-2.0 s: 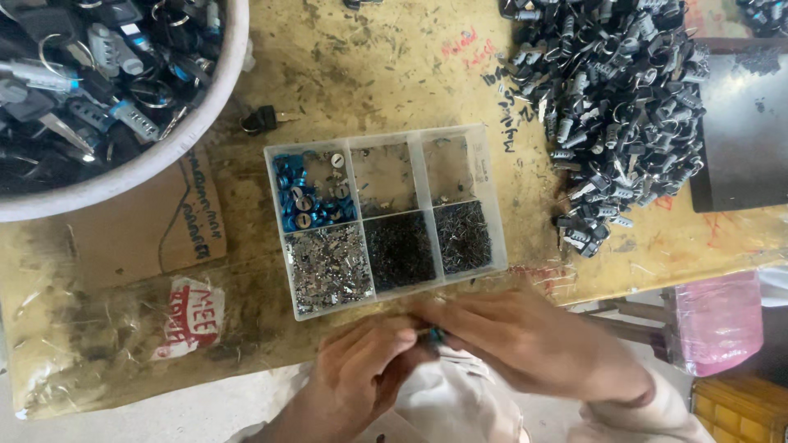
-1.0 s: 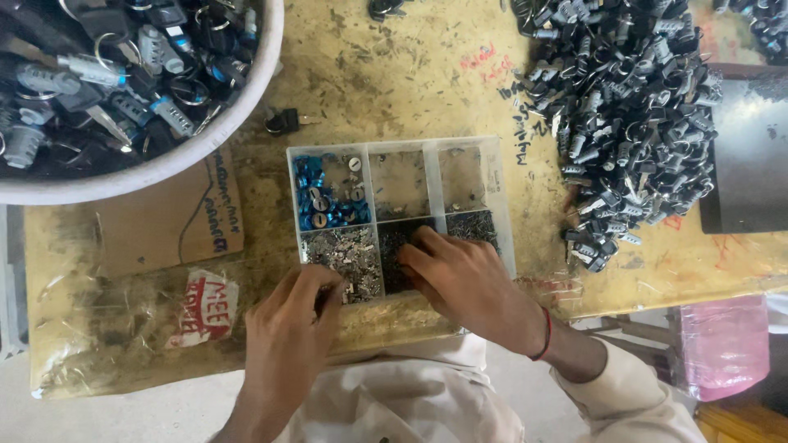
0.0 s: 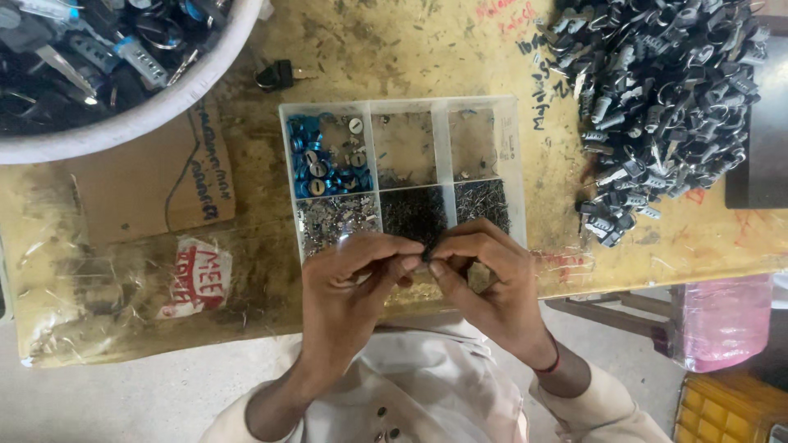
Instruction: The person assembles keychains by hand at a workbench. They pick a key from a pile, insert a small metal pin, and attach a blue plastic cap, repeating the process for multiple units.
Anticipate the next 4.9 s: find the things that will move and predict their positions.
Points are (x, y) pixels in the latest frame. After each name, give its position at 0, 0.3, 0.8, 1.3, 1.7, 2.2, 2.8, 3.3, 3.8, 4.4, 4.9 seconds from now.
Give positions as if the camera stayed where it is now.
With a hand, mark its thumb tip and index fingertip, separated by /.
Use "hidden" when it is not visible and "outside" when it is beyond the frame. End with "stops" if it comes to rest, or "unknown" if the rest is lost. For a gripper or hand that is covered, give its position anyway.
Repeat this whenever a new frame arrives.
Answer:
small silver shutter plate: (421, 256) (428, 260) (419, 273) (417, 277) (416, 280) (427, 271) (440, 277) (433, 281) (423, 278) (412, 275) (408, 277)
left hand: (410, 264)/(414, 245) (418, 267)/(423, 251) (408, 280)/(415, 260) (409, 299)/(420, 291) (412, 279)/(412, 271) (424, 277)/(422, 268) (429, 279)/(434, 275) (423, 286)/(424, 276) (409, 308)/(415, 301) (400, 278)/(405, 276) (401, 279)/(406, 272)
right hand: (437, 268)/(440, 256) (437, 269)/(441, 254) (435, 278)/(434, 257) (431, 295)/(448, 265) (492, 232)/(495, 219) (506, 227)/(509, 215) (452, 281)/(452, 271) (443, 285)/(452, 273) (427, 319)/(425, 301) (572, 148)/(585, 146) (607, 122)/(606, 110)

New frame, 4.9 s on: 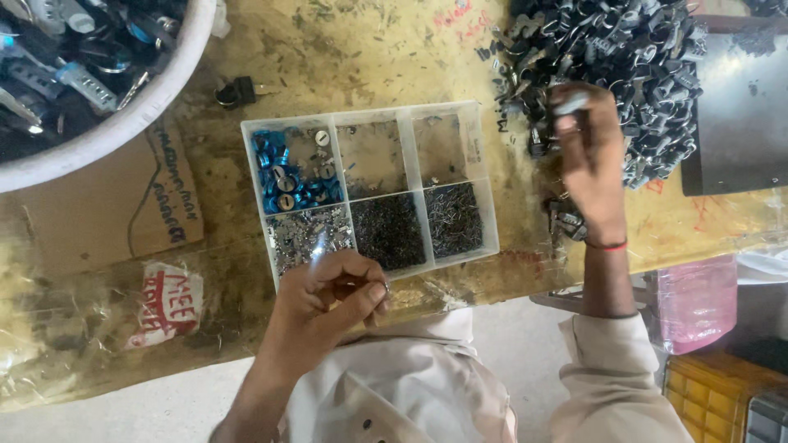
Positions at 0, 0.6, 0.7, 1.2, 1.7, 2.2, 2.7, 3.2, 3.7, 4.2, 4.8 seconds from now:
grey lock cylinder: (570, 103) (421, 284) (414, 279) (404, 278) (419, 277) (436, 248) (423, 278) (423, 292) (400, 264) (390, 272) (401, 279)
black-headed keys on ring: (579, 129) (445, 277) (441, 271) (485, 227) (524, 187) stops
small silver shutter plate: (385, 285) (414, 292) (407, 284) (398, 284) (414, 286) (404, 272) (412, 278) (412, 292) hidden hidden hidden
left hand: (378, 287)/(383, 281) (403, 295)/(411, 281) (399, 287)/(407, 273) (383, 290)/(394, 275) (402, 291)/(411, 274) (392, 274)/(402, 276) (404, 281)/(406, 284) (401, 298)/(404, 299) (400, 283)/(397, 269) (387, 282)/(387, 270) (387, 299)/(388, 290)
right hand: (566, 121)/(564, 110) (429, 293)/(427, 249) (429, 286)/(430, 252) (478, 285)/(446, 258) (461, 278)/(454, 245) (451, 254)/(429, 233) (435, 270)/(424, 257) (436, 278)/(419, 271) (428, 281)/(410, 258) (379, 162)/(378, 149) (426, 261)/(409, 253)

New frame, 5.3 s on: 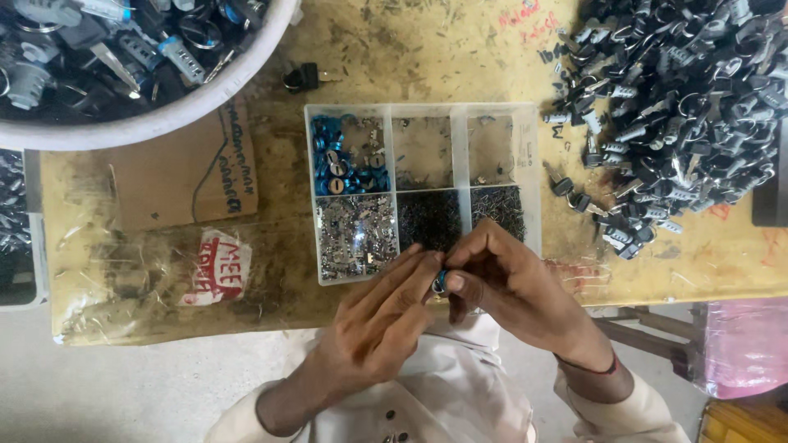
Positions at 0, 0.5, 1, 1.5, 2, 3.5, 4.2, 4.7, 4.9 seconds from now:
grey lock cylinder: (435, 284) (436, 277) (420, 277) (438, 270) hidden hidden hidden hidden hidden
black-headed keys on ring: (574, 196) (574, 196) (574, 196) (533, 254) hidden hidden hidden hidden hidden
small silver shutter plate: hidden hidden hidden hidden hidden (421, 266) (431, 250) (432, 251) (433, 256)
left hand: (420, 297)/(414, 301) (444, 303)/(432, 287) (420, 278)/(429, 257) (428, 275)/(440, 252) (446, 313)/(448, 281) (411, 273)/(416, 258) (423, 254)/(426, 237) (419, 257)/(422, 243) (422, 259)/(426, 245)
right hand: (454, 277)/(458, 266) (448, 283)/(450, 261) (513, 232)/(506, 222) (536, 244)/(523, 235) (471, 317)/(440, 250) (439, 242)/(445, 230) (444, 247)/(435, 251) (441, 246)/(436, 248) (443, 252)/(439, 246)

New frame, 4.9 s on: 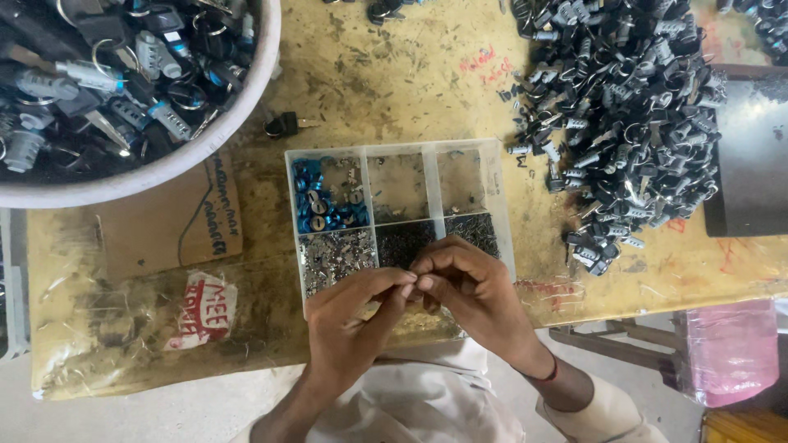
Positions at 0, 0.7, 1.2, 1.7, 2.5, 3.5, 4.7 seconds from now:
small silver shutter plate: (414, 284) (420, 283) (415, 285) (427, 289) (417, 286) (418, 312) (441, 323)
left hand: (404, 287)/(406, 274) (415, 286)/(421, 278) (404, 286)/(413, 281) (417, 297)/(422, 286) (408, 292)/(412, 284) (418, 316)/(423, 308) (434, 322)/(440, 323)
right hand: (424, 280)/(420, 273) (428, 278)/(415, 255) (480, 261)/(487, 245) (487, 259)/(488, 258) (484, 257)/(481, 257) (434, 313)/(426, 305) (693, 171)/(631, 180)

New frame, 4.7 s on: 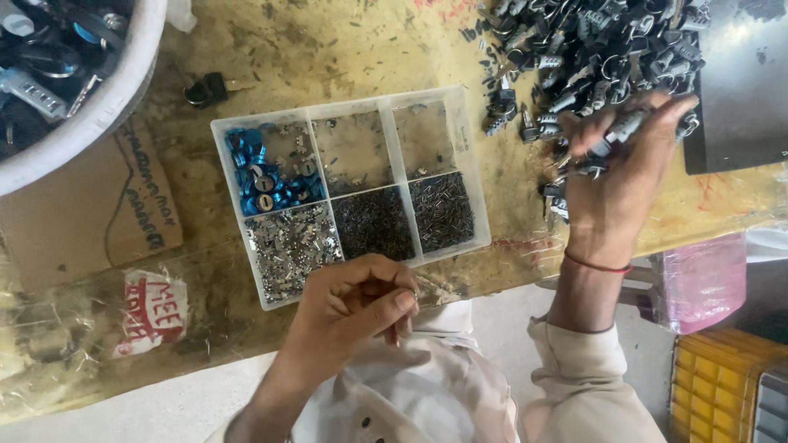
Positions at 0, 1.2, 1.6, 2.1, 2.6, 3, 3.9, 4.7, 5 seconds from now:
grey lock cylinder: (625, 126) (409, 275) (409, 267) (427, 248) (425, 265) (412, 278) (404, 282) (397, 285) (387, 273)
black-headed keys on ring: (591, 153) (438, 278) (530, 183) (518, 174) stops
small silver shutter plate: (415, 295) (404, 284) (404, 274) (400, 276) (410, 268) (406, 272) (391, 277) (384, 282) hidden
left hand: (407, 296)/(414, 295) (389, 288)/(397, 268) (388, 283)/(395, 260) (383, 281)/(396, 266) (396, 274)/(405, 267) (398, 281)/(398, 282) (386, 288)/(382, 288) (378, 290)/(372, 291) (400, 291)/(381, 265)
right hand: (676, 106)/(609, 121) (436, 288)/(431, 265) (504, 188)/(500, 160) (437, 247)/(417, 221) (426, 271)/(419, 247) (434, 272)/(410, 260) (416, 278)/(404, 266) (420, 270)/(397, 266) (396, 271)/(384, 253)

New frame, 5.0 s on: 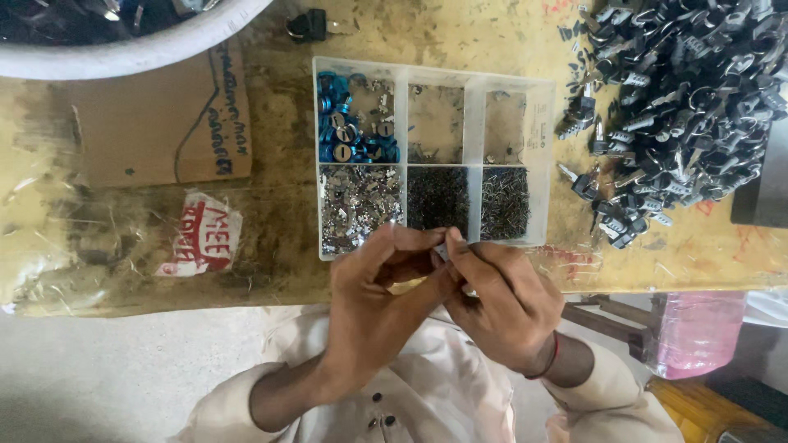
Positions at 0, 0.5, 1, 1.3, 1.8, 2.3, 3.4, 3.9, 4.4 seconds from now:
grey lock cylinder: (443, 251) (434, 259) (424, 251) (427, 242) (441, 243) (452, 253) hidden hidden hidden
black-headed keys on ring: (582, 185) (582, 185) (582, 185) (582, 185) (582, 185) (582, 185) (585, 189) (540, 230) (474, 291)
blue lock cap: hidden hidden hidden (476, 140) (484, 231) (463, 257) (441, 260) (464, 255) (462, 277)
left hand: (452, 271)/(440, 242) (423, 270)/(426, 247) (414, 261)/(419, 248) (414, 251)/(421, 239) (422, 275)/(436, 256) (442, 288)/(443, 268) (423, 259)/(440, 234) (422, 269)/(453, 235) (448, 310)/(452, 291)
right hand: (449, 252)/(448, 230) (363, 93)/(357, 81) (406, 87)/(396, 78) (475, 150)/(464, 134) (495, 242)/(486, 211) (478, 263)/(461, 241) (564, 188)/(576, 172) (500, 257)/(492, 220) (481, 301)/(484, 226)

